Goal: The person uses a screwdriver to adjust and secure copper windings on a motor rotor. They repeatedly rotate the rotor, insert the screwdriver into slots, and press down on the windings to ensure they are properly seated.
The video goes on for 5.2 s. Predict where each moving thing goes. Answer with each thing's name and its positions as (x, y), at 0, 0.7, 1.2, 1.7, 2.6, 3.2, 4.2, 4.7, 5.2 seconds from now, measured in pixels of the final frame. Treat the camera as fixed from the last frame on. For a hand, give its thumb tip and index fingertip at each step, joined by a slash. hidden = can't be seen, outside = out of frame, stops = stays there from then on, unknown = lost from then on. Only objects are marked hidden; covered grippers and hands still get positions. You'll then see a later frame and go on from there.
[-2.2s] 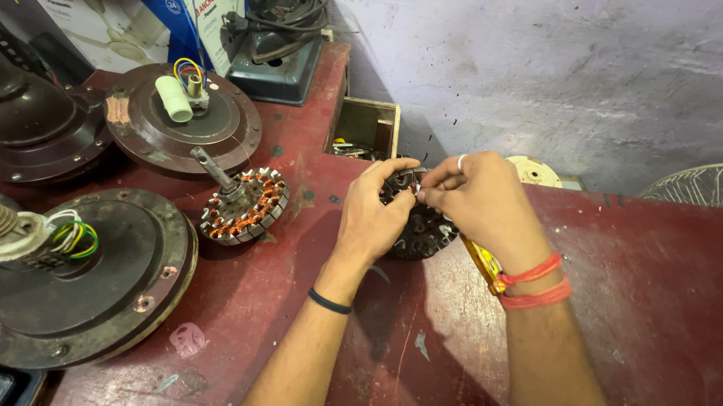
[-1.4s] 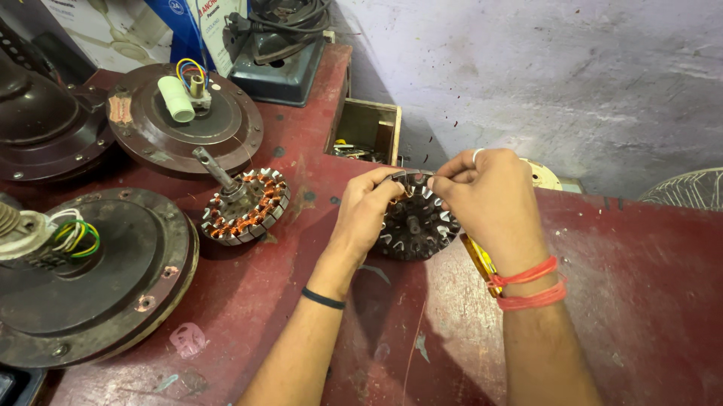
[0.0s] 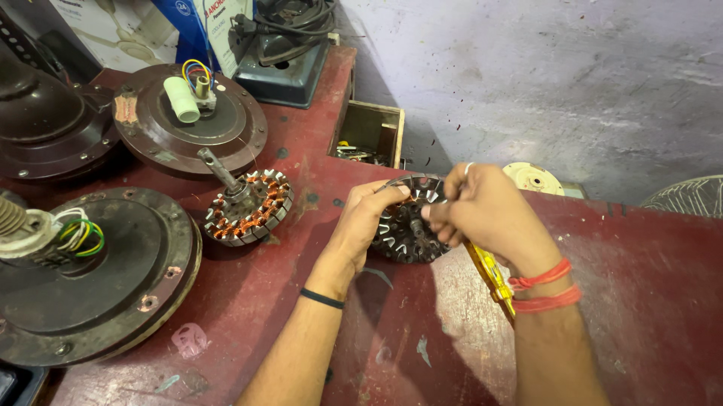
left hand: (401, 186)/(416, 196) (418, 193)/(416, 172) (420, 197)/(417, 180) (416, 189)/(419, 183) (422, 196)/(414, 172) (422, 196)/(415, 182) (402, 206)/(426, 195) (397, 206)/(424, 176) (407, 194)/(417, 165)
right hand: (427, 209)/(447, 201) (404, 308)/(410, 289) (435, 201)/(443, 181) (457, 192)/(470, 189) (437, 250)/(428, 263) (383, 274)/(406, 285) (441, 175)/(438, 179) (435, 163)/(436, 171) (434, 169)/(443, 167)

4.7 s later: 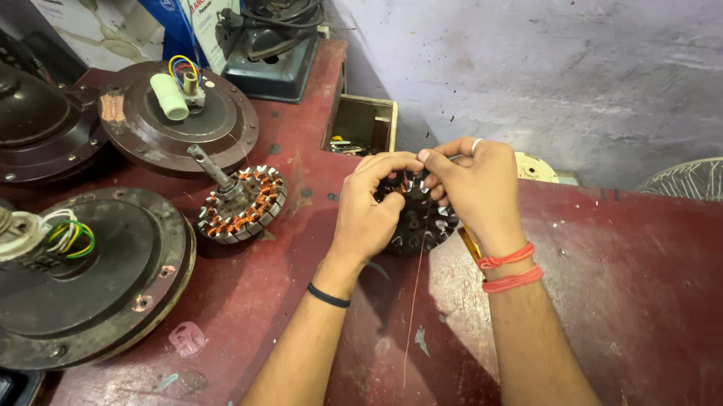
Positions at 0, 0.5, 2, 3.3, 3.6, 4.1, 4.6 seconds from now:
thin copper wire strand: (413, 299) (412, 299) (411, 302) (397, 292) (413, 298) stops
left hand: (390, 197)/(416, 166) (399, 185)/(409, 156) (405, 173)/(410, 157) (393, 173)/(408, 159) (398, 170)/(403, 158) (404, 180)/(405, 168) (388, 172)/(407, 180)
right hand: (426, 153)/(428, 162) (426, 159)/(435, 158) (428, 166)/(434, 164) (420, 189)/(423, 182) (424, 190)/(428, 182) (437, 170)/(440, 165) (437, 180)/(437, 176)

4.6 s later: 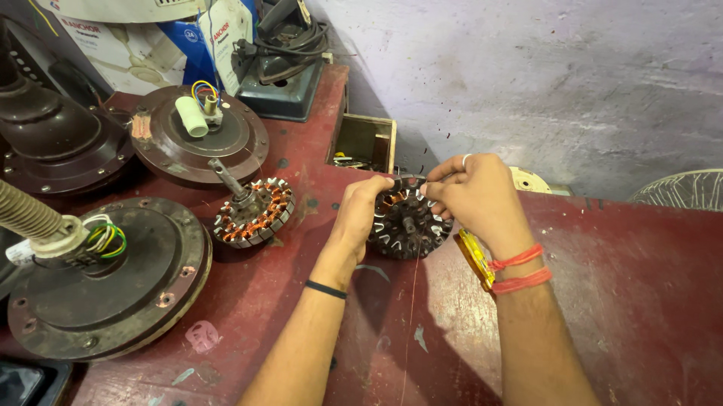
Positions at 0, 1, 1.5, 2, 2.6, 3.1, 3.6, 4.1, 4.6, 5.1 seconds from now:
thin copper wire strand: (412, 299) (423, 315) (399, 231) hidden hidden hidden hidden hidden hidden (398, 288)
left hand: (386, 181)/(403, 187) (407, 196)/(411, 192) (411, 200)/(408, 186) (400, 196)/(402, 185) (395, 197)/(397, 185) (400, 197)/(399, 183) (402, 196)/(401, 185) (403, 196)/(403, 184) (405, 197)/(403, 184) (390, 189)/(396, 188)
right hand: (430, 187)/(430, 183) (422, 243)/(419, 247) (355, 336)/(355, 321) (403, 194)/(415, 176) (403, 202)/(409, 190) (410, 200)/(410, 189) (413, 199)/(412, 188) (417, 200)/(414, 188) (414, 200)/(413, 190) (439, 190)/(429, 195)

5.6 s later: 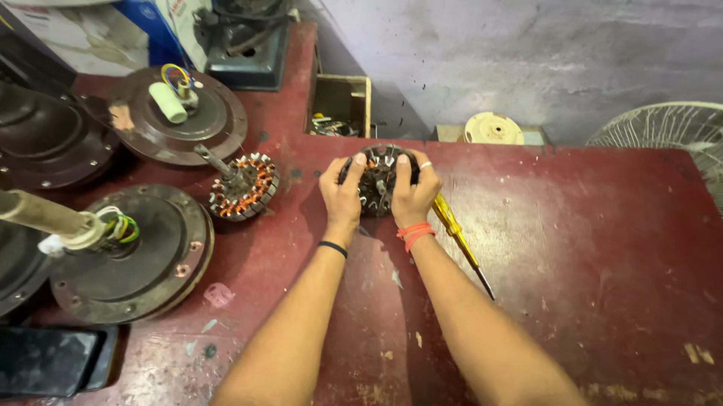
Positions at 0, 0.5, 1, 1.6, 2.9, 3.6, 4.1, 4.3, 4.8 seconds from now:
black slotted motor rotor: (380, 180) (390, 220) (389, 228) (384, 232) (393, 220) (395, 229) stops
thin copper wire strand: hidden hidden hidden hidden hidden (396, 276) (394, 291) (394, 290) (395, 301)
left hand: (362, 160)/(365, 167) (370, 196)/(370, 197) (360, 205)/(363, 205) (374, 207)/(363, 201) (392, 233)/(396, 213) (387, 233)/(379, 206) (386, 234)/(380, 209) (385, 235)/(380, 211) (387, 232)/(380, 197)
right hand: (404, 157)/(404, 154) (416, 196)/(413, 197) (415, 206)/(412, 202) (392, 224)/(396, 225) (388, 241)/(390, 246) (387, 183)/(392, 184) (386, 181)/(394, 183) (392, 181)/(402, 183) (396, 217)/(402, 223)

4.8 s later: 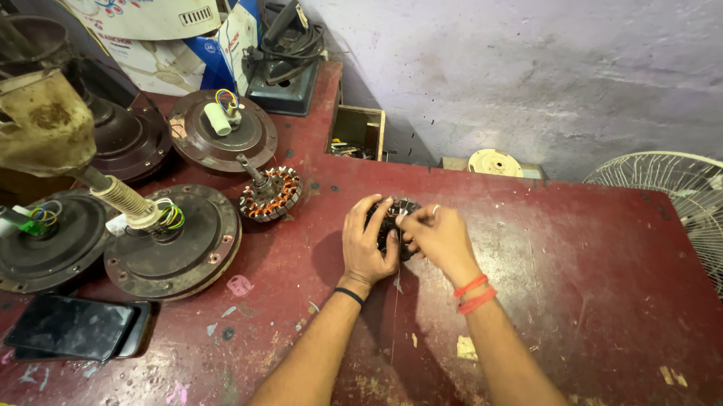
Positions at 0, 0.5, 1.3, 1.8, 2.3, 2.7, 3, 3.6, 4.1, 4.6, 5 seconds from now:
thin copper wire strand: (396, 295) (404, 293) (403, 291) (401, 298) (400, 311) (400, 322) (401, 353) hidden hidden hidden hidden
left hand: (392, 231)/(388, 201) (384, 210)/(392, 192) (377, 197)/(391, 192) (388, 212)/(396, 205) (385, 214)/(394, 207) (391, 213)/(394, 213) (393, 217)/(394, 213) (394, 217)/(394, 201) (395, 213)/(392, 200) (395, 219)/(393, 204) (367, 234)/(394, 212)
right hand: (401, 219)/(406, 226) (409, 208)/(408, 216) (408, 206)/(409, 213) (405, 212)/(408, 216) (402, 241)/(403, 245) (399, 252)/(402, 257) (385, 278)/(386, 285) (394, 269)/(393, 280) (396, 234)/(392, 239) outside (405, 232)/(403, 245)

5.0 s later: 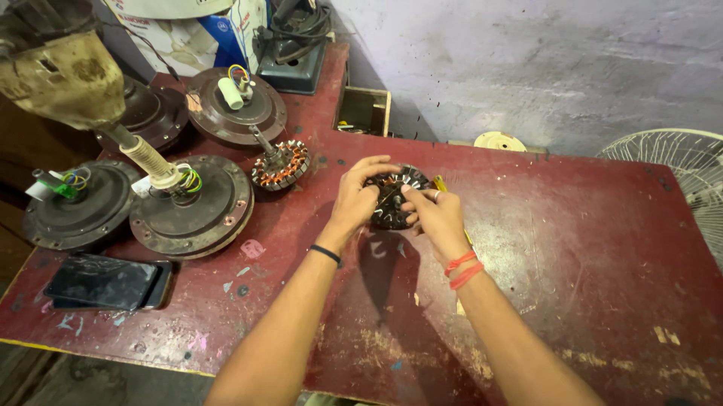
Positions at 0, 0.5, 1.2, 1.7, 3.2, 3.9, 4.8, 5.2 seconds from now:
thin copper wire strand: hidden hidden (404, 257) hidden hidden hidden hidden (371, 252)
left hand: (370, 192)/(396, 170) (377, 197)/(399, 181) (378, 182)/(396, 154) (380, 172)/(391, 154) (391, 172)/(394, 173) (397, 181)/(397, 168) stops
right hand: (406, 190)/(404, 203) (393, 209)/(394, 209) (408, 146)/(410, 149) (411, 161)/(412, 159) (404, 197)/(405, 196) (405, 243)/(401, 242) (381, 293)/(382, 296) (414, 182)/(430, 151)

